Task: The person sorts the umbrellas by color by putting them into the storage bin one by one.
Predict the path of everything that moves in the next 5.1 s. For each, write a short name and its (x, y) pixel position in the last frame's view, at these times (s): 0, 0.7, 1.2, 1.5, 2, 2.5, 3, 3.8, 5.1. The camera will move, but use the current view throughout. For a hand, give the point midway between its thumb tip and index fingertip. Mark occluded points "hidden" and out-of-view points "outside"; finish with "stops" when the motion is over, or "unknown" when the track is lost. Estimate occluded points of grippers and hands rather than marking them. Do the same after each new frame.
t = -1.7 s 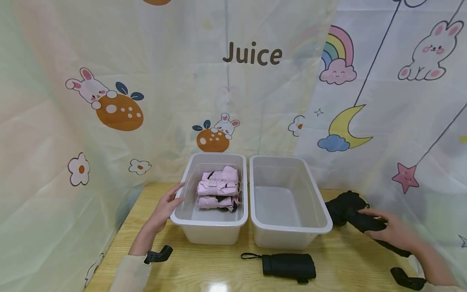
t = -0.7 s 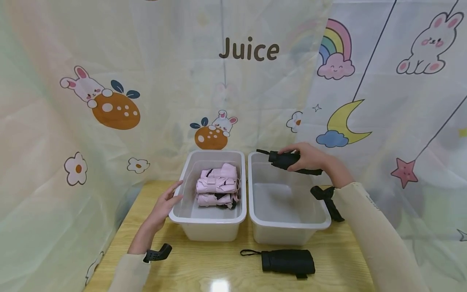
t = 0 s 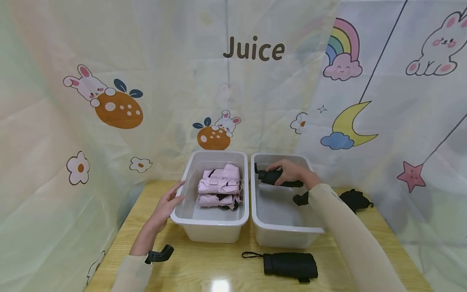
black folded umbrella: (276, 178) (275, 185) (274, 189) stops
loosely folded black umbrella: (351, 201) (351, 201) (351, 201) (351, 201) (351, 201) (351, 201) (351, 201) (343, 206) (345, 209)
right hand: (272, 179) (271, 184) (270, 189) (269, 190) (269, 188) (280, 174) (320, 163) (348, 200) (350, 212)

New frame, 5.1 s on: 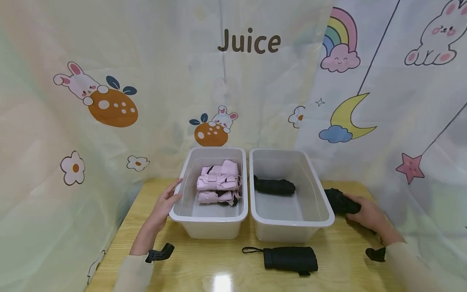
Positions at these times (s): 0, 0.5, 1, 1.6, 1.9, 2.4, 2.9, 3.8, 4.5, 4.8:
loosely folded black umbrella: (344, 203) (360, 162) (313, 147) (276, 164) (273, 173) (273, 181) (274, 190) (277, 197) (284, 214) (284, 214)
right hand: (350, 206) (362, 166) (316, 148) (280, 164) (275, 172) (274, 178) (274, 187) (272, 191) (271, 178) (276, 174)

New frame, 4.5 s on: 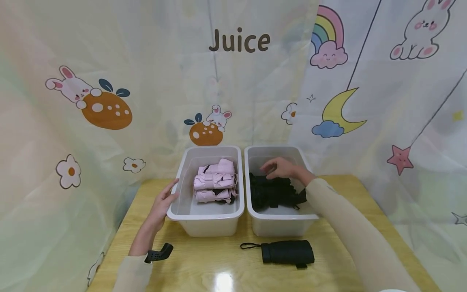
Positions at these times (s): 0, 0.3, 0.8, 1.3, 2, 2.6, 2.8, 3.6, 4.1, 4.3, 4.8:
black folded umbrella with wrist loop: (287, 252) (287, 252) (287, 252) (287, 253) (286, 254) (287, 258) (287, 264) (286, 196) (277, 162) (274, 160) (270, 165)
right hand: (266, 175) (270, 170) (297, 213) (292, 257) (280, 260) (281, 262) (283, 267) (287, 201) (274, 165) (271, 163) (269, 165)

